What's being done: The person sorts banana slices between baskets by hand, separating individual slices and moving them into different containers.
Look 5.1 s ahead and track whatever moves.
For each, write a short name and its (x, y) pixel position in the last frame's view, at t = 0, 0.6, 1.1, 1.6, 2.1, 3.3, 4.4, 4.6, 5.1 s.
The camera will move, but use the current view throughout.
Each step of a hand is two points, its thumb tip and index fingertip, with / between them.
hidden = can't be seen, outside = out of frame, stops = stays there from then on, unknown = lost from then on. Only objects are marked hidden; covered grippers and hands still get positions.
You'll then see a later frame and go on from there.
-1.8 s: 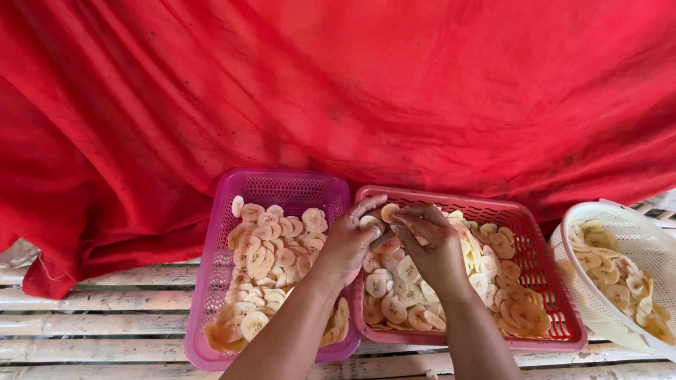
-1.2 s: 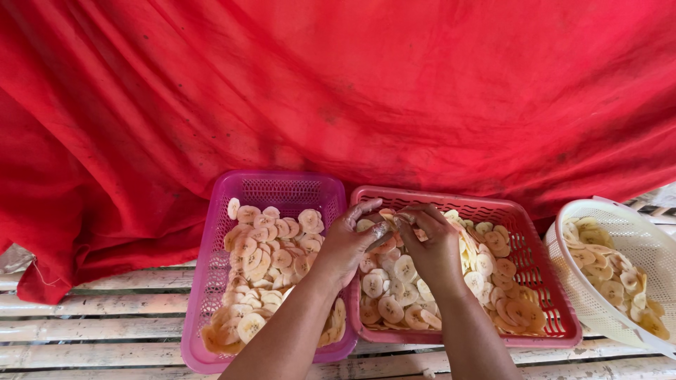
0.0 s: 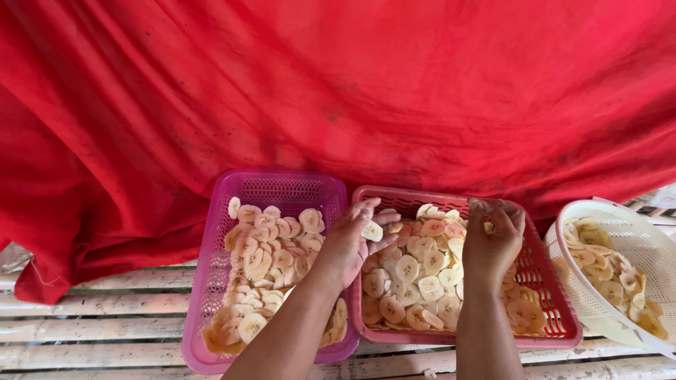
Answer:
small stack of banana slices: (392, 227) (395, 223) (462, 205) (471, 204) (479, 204) hidden hidden hidden hidden
small banana scrap: (372, 231) (363, 197) (355, 169) (251, 181) (148, 193) (192, 241) stops
stack of banana slices: hidden hidden hidden hidden hidden hidden (390, 246) (394, 241) (388, 227)
left hand: (366, 206)/(381, 199) (356, 201)/(344, 181) (347, 171)/(323, 138) (331, 185)/(335, 162) (192, 205)/(207, 181) (287, 248)/(263, 215) (388, 249)/(403, 229) (384, 245)/(404, 222) (379, 224)/(392, 202)
right hand: (472, 205)/(473, 206) (403, 229)/(401, 221) (474, 210)/(477, 208) (482, 207)/(485, 206) (491, 204)/(493, 205) (483, 207)/(486, 201) (398, 242)/(397, 224) (433, 218)/(431, 213) (410, 227)/(409, 215)

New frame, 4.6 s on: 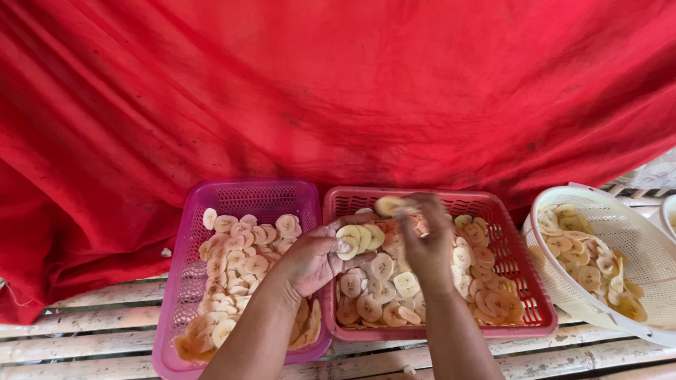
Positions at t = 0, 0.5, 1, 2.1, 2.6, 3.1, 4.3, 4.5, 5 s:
stack of banana slices: (359, 239) (352, 226) (341, 224) (356, 220) (352, 219) (388, 216) hidden hidden hidden
handful of banana slices: hidden hidden hidden hidden hidden hidden (265, 207) (325, 221) (346, 236)
left hand: (349, 244)/(369, 219) (343, 223)/(355, 201) (329, 216)/(339, 199) (344, 219)/(346, 203) (352, 223)/(344, 200) (345, 245)/(344, 217) (264, 194)/(271, 185) (312, 206)/(326, 204) (334, 222)/(351, 220)
right hand: (398, 213)/(395, 209) (376, 224)/(376, 212) (419, 205)/(424, 198) (365, 229)/(365, 212) (443, 203)/(456, 193) (397, 213)/(391, 208) (402, 211)/(399, 210) (363, 234)/(364, 214) (359, 243)/(361, 228)

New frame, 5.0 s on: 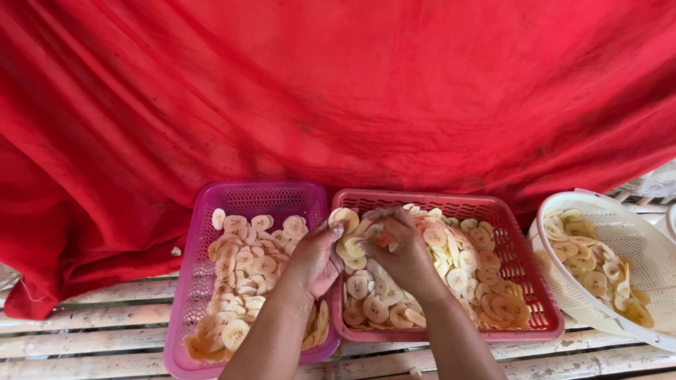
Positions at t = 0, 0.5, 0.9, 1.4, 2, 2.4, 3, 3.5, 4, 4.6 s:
handful of banana slices: (351, 236) (355, 241) (358, 248) (363, 242) (361, 249) (372, 249) (367, 248) (362, 245) (362, 239) (357, 235)
left hand: (339, 223)/(356, 221) (338, 220)/(362, 221) (344, 225)/(365, 223) (339, 220)/(365, 219) (345, 222)/(370, 223) (365, 249)/(372, 227) (363, 245)/(369, 218) (365, 244)/(367, 215) (358, 246)/(360, 209) (356, 237)/(353, 204)
right hand: (364, 243)/(366, 228) (372, 233)/(377, 207) (366, 235)/(366, 220) (399, 219)/(402, 210) (372, 239)/(376, 227) (394, 222)/(394, 209) (441, 209)/(450, 205) (391, 232)/(387, 219) (400, 222)/(399, 213) (433, 211)/(442, 200)

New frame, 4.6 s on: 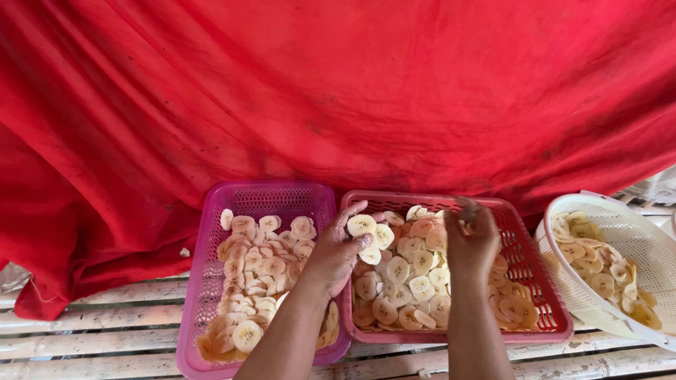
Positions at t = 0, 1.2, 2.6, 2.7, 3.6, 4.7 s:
handful of banana slices: (370, 235) (383, 241) (382, 232) (386, 231) hidden hidden
left hand: (369, 237)/(366, 205) (391, 254)/(388, 212) (368, 233)/(347, 193) (374, 230)/(350, 192) (300, 256)/(291, 236) (284, 270)/(289, 239)
right hand: (445, 212)/(455, 201) (398, 236)/(397, 222) (435, 223)/(431, 201) (401, 233)/(398, 212) (450, 219)/(445, 207) (444, 217)/(441, 205)

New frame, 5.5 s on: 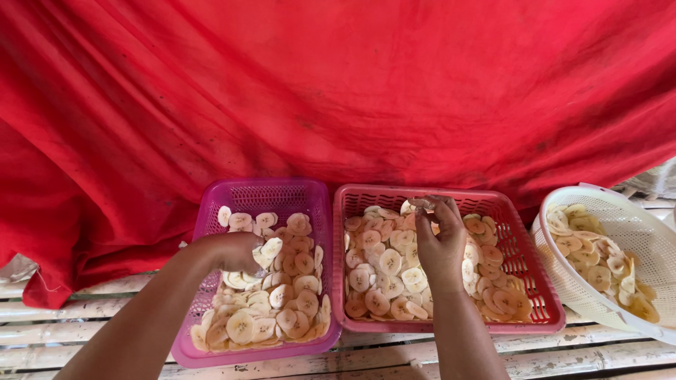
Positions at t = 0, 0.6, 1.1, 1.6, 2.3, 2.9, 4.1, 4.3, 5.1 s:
clump of banana slices: (267, 252) (287, 215) (358, 235) (365, 239) (361, 250) (362, 244) (352, 215) stops
left hand: (256, 275)/(260, 244) (291, 194)/(309, 198) (354, 208)/(371, 217) (372, 228)/(385, 229) (369, 225)/(383, 227) (371, 232)/(377, 219) (354, 228)/(356, 194) (358, 228)/(358, 195) (360, 223)/(360, 195)
right hand: (419, 212)/(415, 200) (393, 219)/(388, 209) (375, 227)/(375, 206) (404, 214)/(402, 208) (401, 219)/(397, 205) (397, 218)/(394, 209) (366, 241)/(363, 219) (373, 231)/(367, 214) (372, 230)/(368, 213)

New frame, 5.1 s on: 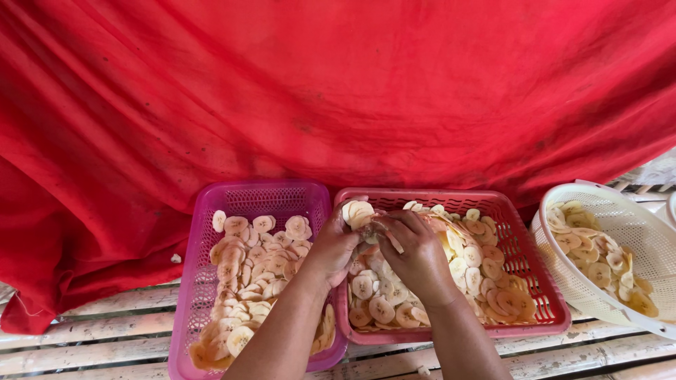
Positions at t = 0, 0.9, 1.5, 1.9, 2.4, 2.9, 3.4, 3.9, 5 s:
clump of banana slices: (359, 216) (366, 221) (355, 213) (358, 214) (364, 218) (365, 215) (369, 217) (366, 216) (373, 222)
left hand: (368, 228)/(366, 199) (369, 225)/(369, 207) (352, 219)/(360, 206) (355, 227)/(360, 196) (365, 233)/(365, 204) (355, 221)/(371, 206) (365, 228)/(372, 210) (360, 217)/(373, 213) (381, 238)/(387, 209)
right hand: (382, 236)/(378, 219) (392, 235)/(390, 215) (377, 237)/(372, 223) (438, 211)/(443, 208) (389, 236)/(387, 221) (377, 242)/(378, 218) (416, 218)/(412, 210) (383, 235)/(380, 214) (404, 223)/(405, 210)

